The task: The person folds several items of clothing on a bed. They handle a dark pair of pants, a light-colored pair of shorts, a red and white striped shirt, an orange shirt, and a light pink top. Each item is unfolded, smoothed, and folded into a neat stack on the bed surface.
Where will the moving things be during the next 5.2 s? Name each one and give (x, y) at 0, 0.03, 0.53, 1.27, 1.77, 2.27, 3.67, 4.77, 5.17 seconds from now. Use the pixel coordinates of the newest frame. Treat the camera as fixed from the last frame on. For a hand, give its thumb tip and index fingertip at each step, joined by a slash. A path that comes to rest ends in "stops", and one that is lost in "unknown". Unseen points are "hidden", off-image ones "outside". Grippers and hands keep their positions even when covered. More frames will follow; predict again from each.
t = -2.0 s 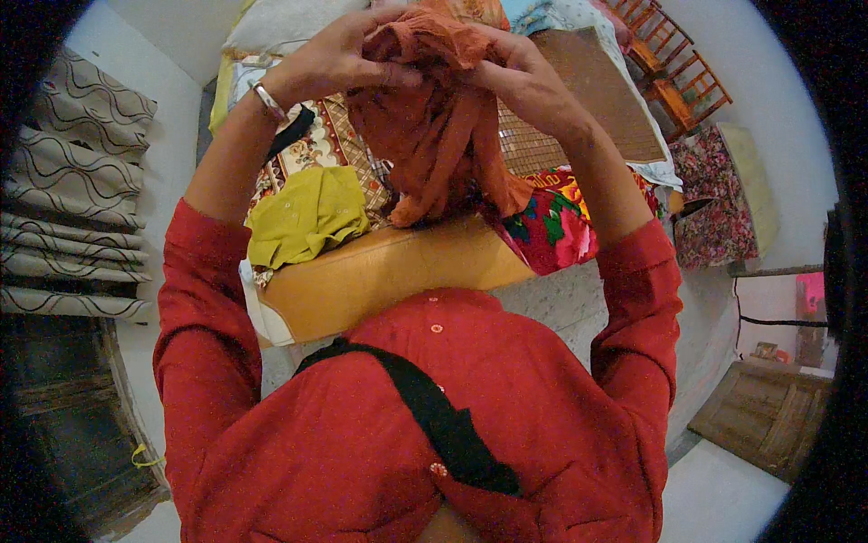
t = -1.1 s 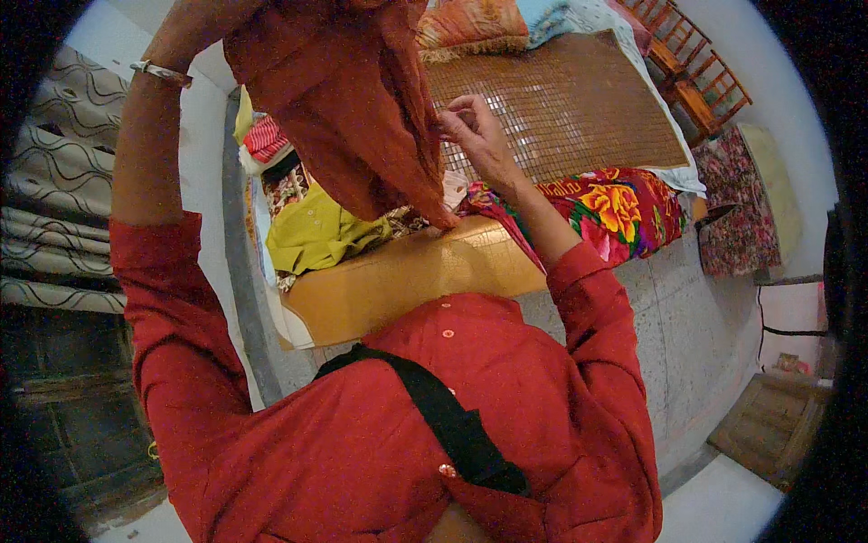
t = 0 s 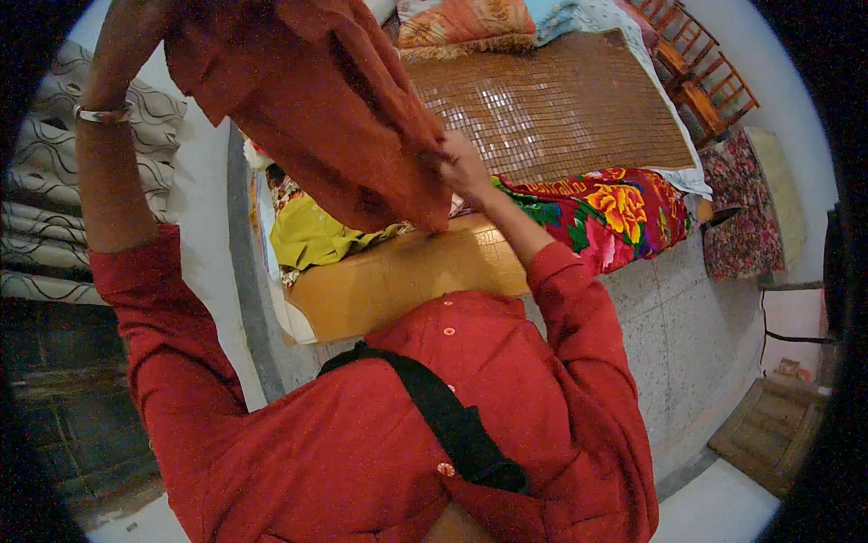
rust-orange pants: (332, 109) (329, 111) (380, 92) (389, 83) (428, 80) (677, 126) (494, 266) (508, 245) (500, 249)
left hand: outside outside (208, 32)/(220, 13) (211, 28)/(233, 4) outside outside (439, 307)/(465, 297) (463, 301)/(473, 273) (445, 285)/(458, 261)
right hand: (434, 158)/(432, 142) (448, 147)/(445, 134) (587, 64)/(577, 51) (597, 79)/(588, 71) (631, 100)/(624, 93) (797, 274)/(797, 265) (559, 386)/(564, 382) (552, 232)/(583, 215) (543, 242)/(576, 224)

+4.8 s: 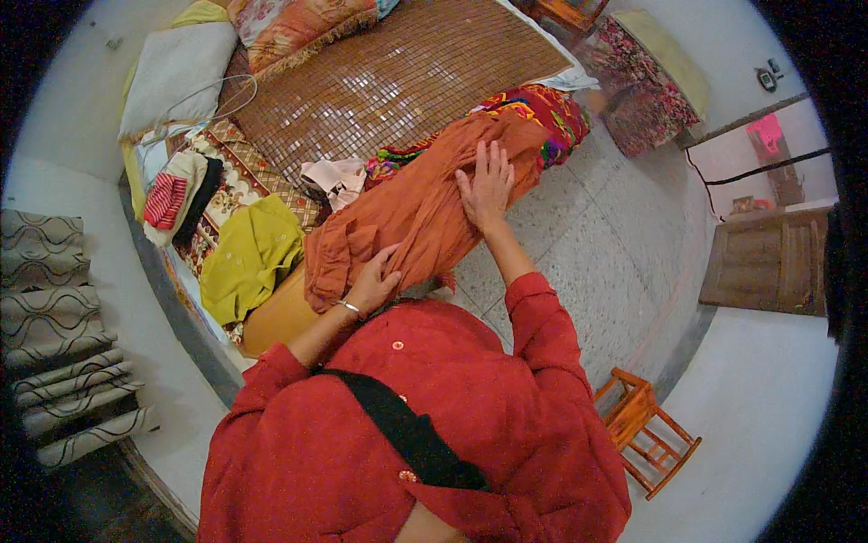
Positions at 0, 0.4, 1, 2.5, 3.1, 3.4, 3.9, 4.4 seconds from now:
rust-orange pants: (420, 204) (414, 210) (422, 207) (462, 182) (460, 184) (460, 178) (501, 156) (502, 151)
left hand: (402, 275)/(399, 245) (377, 267)/(378, 238) (335, 260)/(320, 242) (389, 196)/(390, 176) (401, 233)/(396, 222) (420, 216)/(411, 208) (508, 151)/(499, 133) (503, 180)/(504, 145)
right hand: (457, 174)/(480, 145) (452, 186)/(477, 156) (417, 273)/(397, 254) (425, 265)/(416, 248) (424, 194)/(427, 158) (428, 197)/(430, 163) (520, 144)/(487, 143) (567, 154)/(534, 145)

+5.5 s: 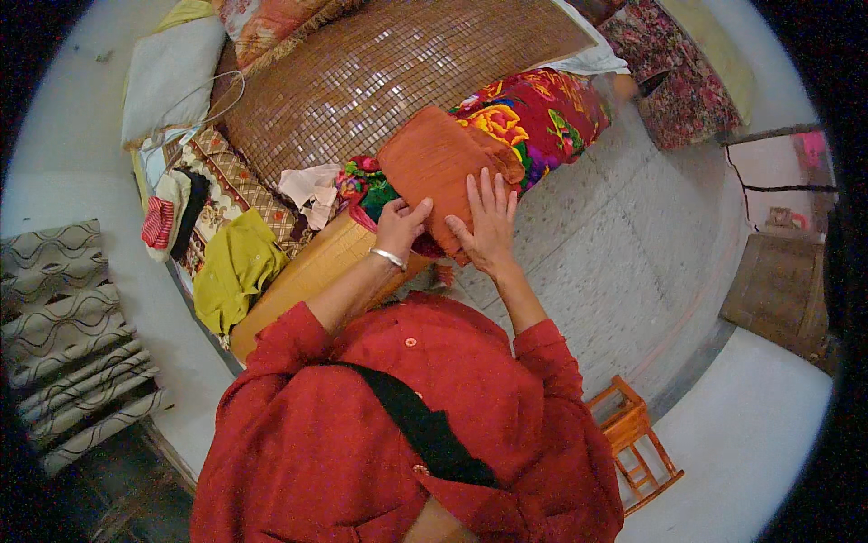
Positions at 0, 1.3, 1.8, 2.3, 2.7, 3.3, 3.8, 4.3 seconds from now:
rust-orange pants: (445, 170) (167, 244) (93, 216) (161, 212) (154, 220) stops
light pink bra: (311, 191) (311, 191) (311, 191) (311, 191) (311, 191) (313, 192) (275, 188) (280, 263)
left hand: (428, 199)/(417, 197) (169, 233)/(175, 223) (94, 226)/(94, 221) (174, 217)/(179, 218) (176, 215)/(194, 215) (318, 201)/(321, 195) (297, 215)/(299, 213) (274, 316)/(272, 319)
right hand: (450, 218)/(473, 177) (325, 281)/(321, 249) (335, 277)/(332, 251) (342, 282)/(336, 259) (337, 280)/(330, 257) (340, 282)/(335, 262) (336, 282)/(332, 260) (354, 225)/(342, 238)

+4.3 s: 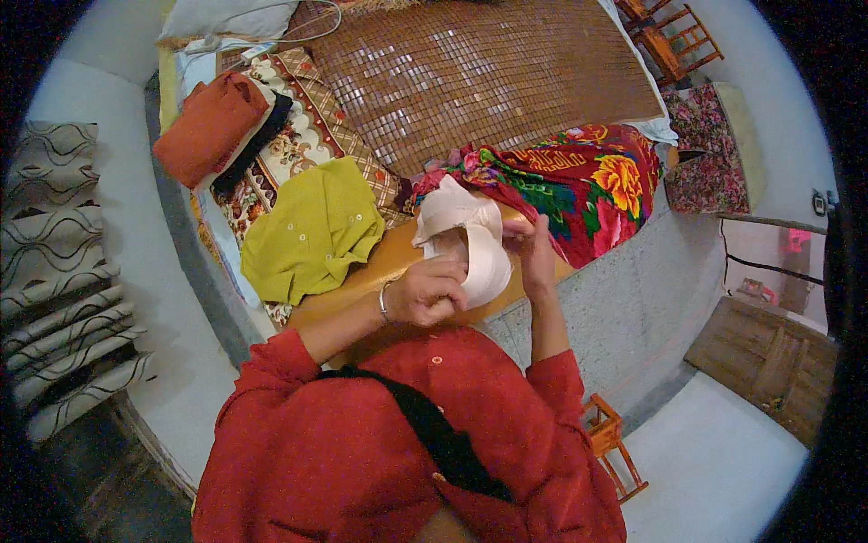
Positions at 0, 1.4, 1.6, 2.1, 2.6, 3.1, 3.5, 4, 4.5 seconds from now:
light pink bra: (462, 238) (469, 270) (470, 288) (463, 273) (460, 274) (451, 255) (407, 211) (410, 208) (445, 211)
left hand: (450, 299)/(457, 302) (463, 273)/(460, 249) (465, 292)/(458, 257) (438, 264)/(442, 228) (424, 252)/(436, 232) (389, 233)/(432, 212) (356, 226)/(379, 190) (332, 235)/(367, 187) (388, 252)/(414, 214)
right hand: (536, 222)/(507, 228) (492, 284)/(491, 260) (495, 268)/(499, 251) (494, 251)/(488, 238) (493, 260)/(482, 244) (492, 248)/(470, 217) (492, 214)/(505, 156) (439, 306)/(524, 188) (480, 190)/(468, 149)

